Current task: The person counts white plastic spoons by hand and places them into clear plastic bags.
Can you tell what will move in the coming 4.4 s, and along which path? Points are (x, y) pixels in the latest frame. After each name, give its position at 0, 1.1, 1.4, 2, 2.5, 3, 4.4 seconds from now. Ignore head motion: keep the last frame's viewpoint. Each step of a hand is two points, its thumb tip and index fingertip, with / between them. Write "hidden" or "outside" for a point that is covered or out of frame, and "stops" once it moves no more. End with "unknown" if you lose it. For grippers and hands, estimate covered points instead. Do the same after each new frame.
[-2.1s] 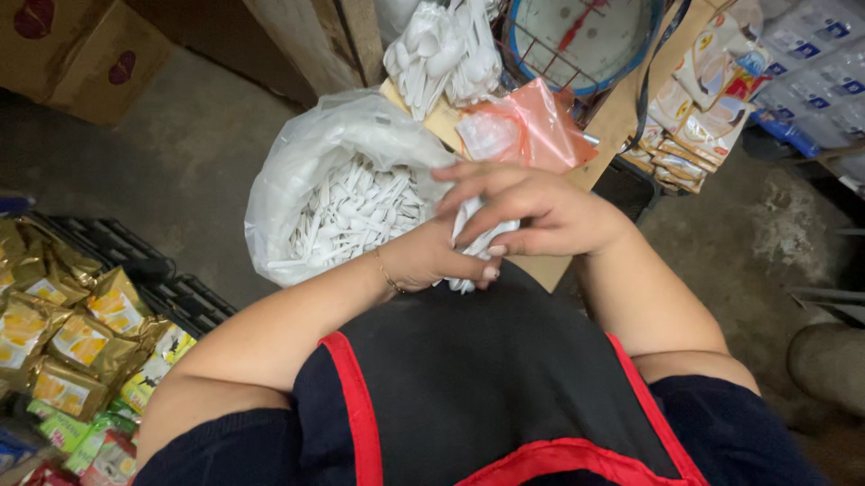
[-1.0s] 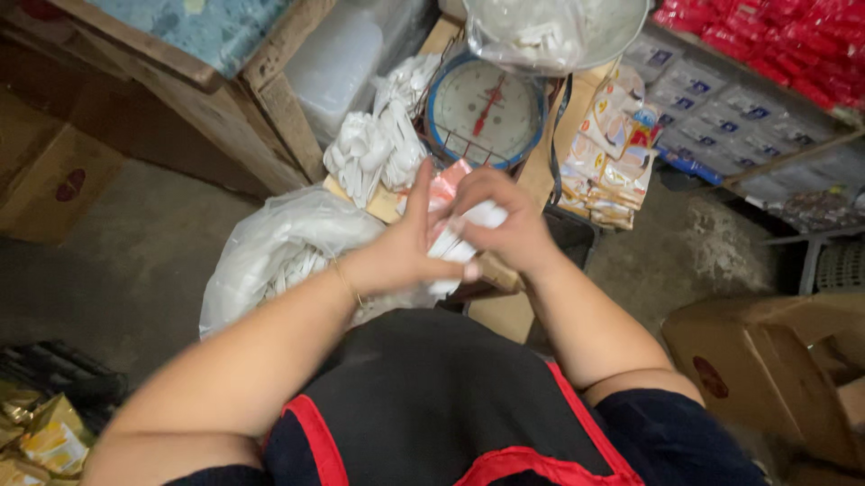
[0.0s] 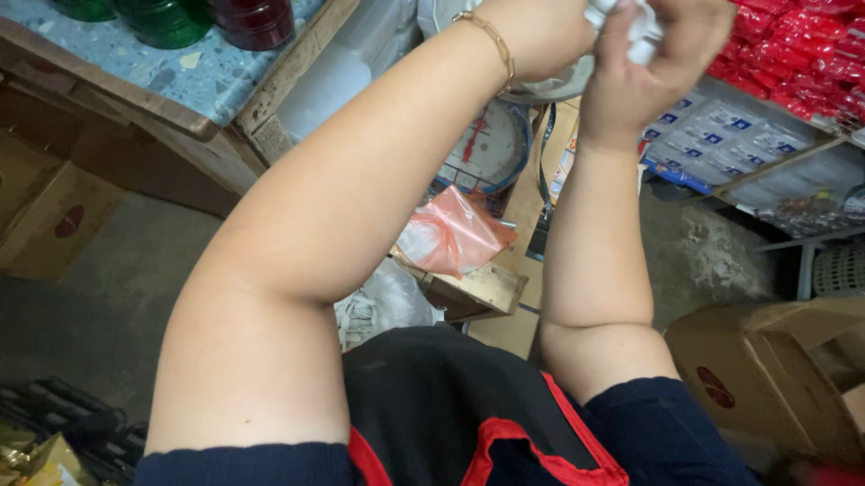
clear plastic bag of white spoons: (551, 81) (513, 66) (523, 74) (536, 41) (494, 54) (465, 95) hidden
left hand: (594, 40)/(583, 25) (556, 10)/outside (553, 11)/outside (527, 63)/(548, 37) (459, 108)/(487, 63) (308, 345)/(312, 340) (273, 384)/(276, 347)
right hand: (626, 1)/outside (523, 71)/(535, 39) (523, 97)/(537, 58) (511, 77)/(533, 35) (493, 102)/(502, 67) (487, 192)/(493, 184) (312, 369)/(308, 360)

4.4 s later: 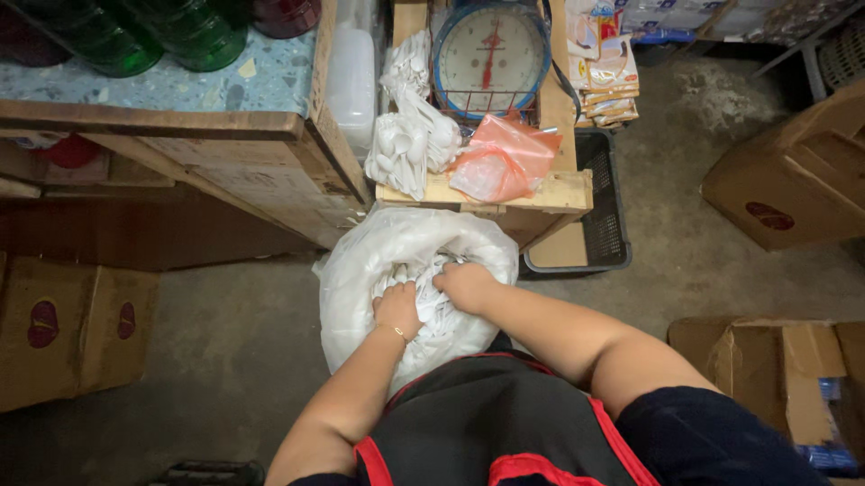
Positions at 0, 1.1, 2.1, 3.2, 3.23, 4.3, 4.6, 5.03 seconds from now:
bunch of white plastic spoons: (422, 293) (441, 316) (454, 350) (414, 360) (411, 365) (388, 362) (408, 335) (425, 308)
left hand: (424, 320)/(411, 290) (457, 299)/(477, 300) (466, 350)/(474, 336) (431, 377)/(450, 339) (427, 378)/(442, 345) (400, 351)/(404, 339) (422, 327)/(424, 318) (445, 303)/(449, 289)
right hand: (451, 294)/(442, 289) (488, 284)/(484, 284) (457, 317)/(465, 249) (446, 341)/(435, 313) (445, 321)/(437, 300) (459, 288)/(456, 285) (448, 282)/(448, 263) (442, 334)/(440, 298)

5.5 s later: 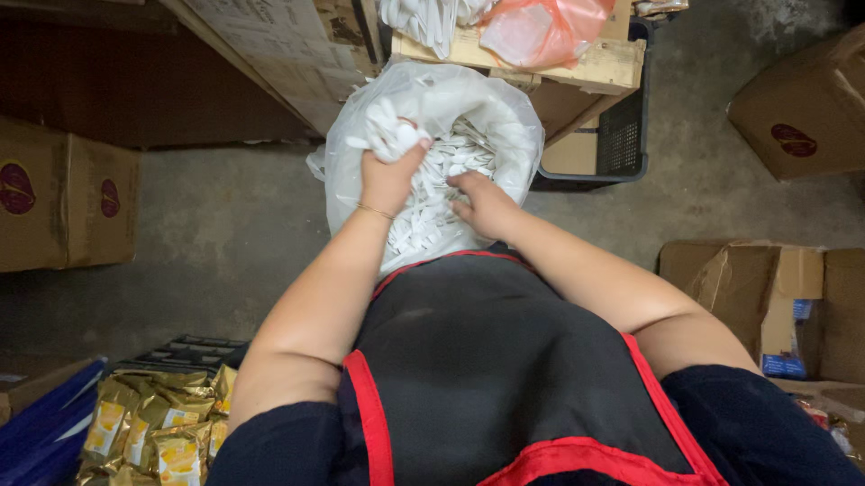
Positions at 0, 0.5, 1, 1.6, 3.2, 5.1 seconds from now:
bunch of white plastic spoons: (387, 134) (453, 242) (461, 239) (474, 253) outside hidden
left hand: (426, 145)/(418, 130) (454, 251)/(482, 222) (471, 286)/(494, 236) (485, 293)/(485, 258) unknown
right hand: (452, 204)/(449, 181) (446, 214)/(431, 172) (451, 232)/(440, 204) (460, 236)/(459, 223) outside outside

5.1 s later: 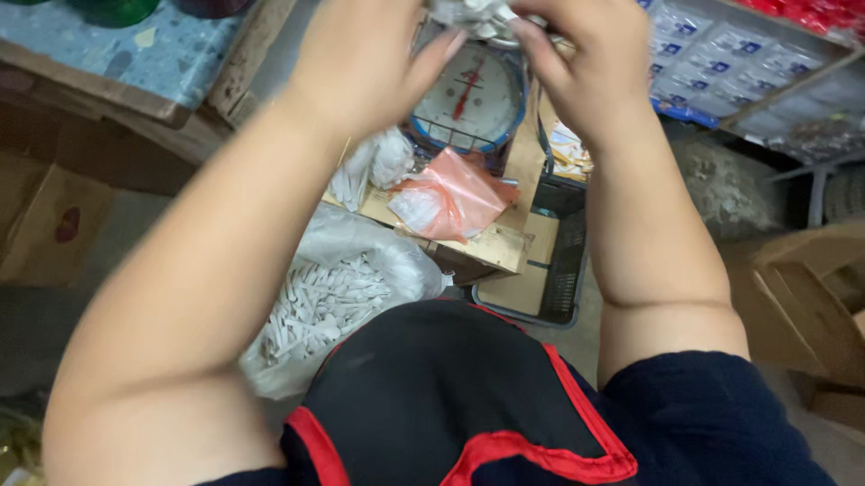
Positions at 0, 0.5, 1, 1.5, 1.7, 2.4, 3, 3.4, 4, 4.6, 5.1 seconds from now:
clear plastic bag of white spoons: (473, 16) (476, 28) (478, 40) stops
small bunch of white plastic spoons: hidden hidden hidden (325, 271) (355, 264) (353, 282) (360, 287) (386, 308) (403, 316) (498, 60) hidden
left hand: (441, 60)/(428, 27) (338, 336)/(326, 285) (349, 325)/(349, 278) (325, 293)/(326, 295) (324, 281)/(323, 283) (360, 273)/(371, 246) (384, 287)/(394, 259) (384, 270)/(413, 281) (421, 299)/(439, 315) (438, 87)/(436, 38) unknown
right hand: (528, 43)/(528, 29) (521, 225)/(523, 217) (505, 254)/(504, 243) (509, 257)/(507, 245) (455, 280)/(446, 250) (368, 300)/(366, 284) (394, 295)/(384, 272) (421, 284)/(411, 272) (420, 298)/(409, 284) (572, 65)/(575, 54) unknown

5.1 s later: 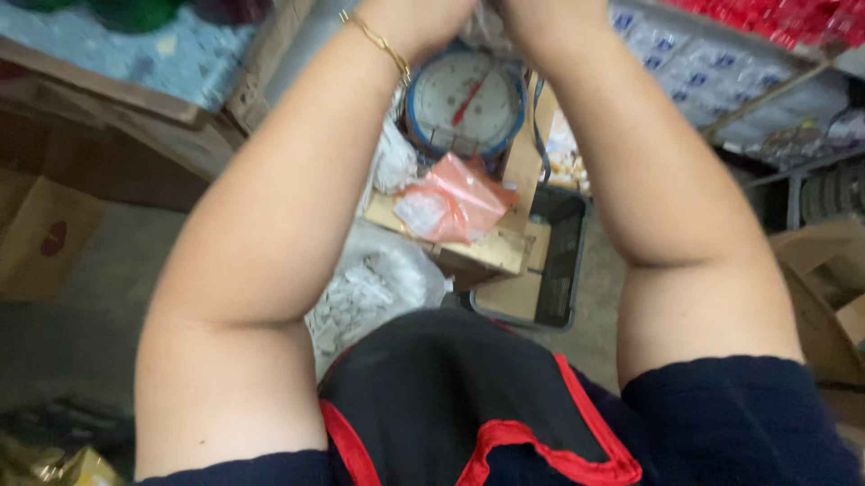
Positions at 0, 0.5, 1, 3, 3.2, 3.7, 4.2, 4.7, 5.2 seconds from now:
clear plastic bag of white spoons: (497, 40) (497, 40) (497, 40) (440, 124) (392, 232) (381, 254) (379, 261) (379, 268) (384, 306)

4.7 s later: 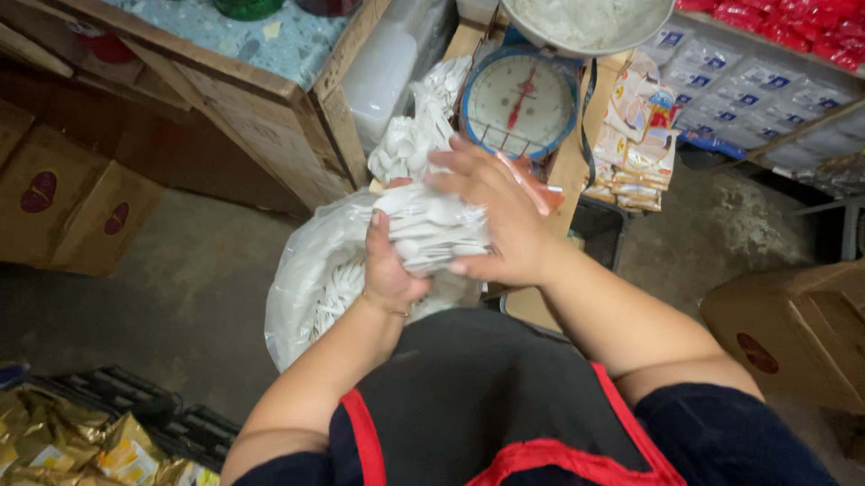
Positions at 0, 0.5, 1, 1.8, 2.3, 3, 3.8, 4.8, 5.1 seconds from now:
clear plastic bag of white spoons: (432, 229) (447, 246) (482, 275) (474, 268) (465, 276) (481, 267) (438, 216) (431, 238) (446, 263)
left hand: (374, 209)/(409, 183) (449, 269)/(411, 180) (478, 265)/(492, 246) (483, 287)/(485, 253) (474, 274)/(476, 257) (488, 272)/(485, 223) (371, 175)/(396, 195) (435, 252)/(432, 255) (451, 276)/(434, 275)
right hand: (449, 245)/(453, 170) (468, 248)/(465, 220) (499, 242)/(502, 190) (489, 270)/(492, 257) (479, 246)/(474, 234) (481, 269)/(485, 250) (504, 247)/(529, 170) (454, 288)/(426, 265) (471, 264)/(472, 254)

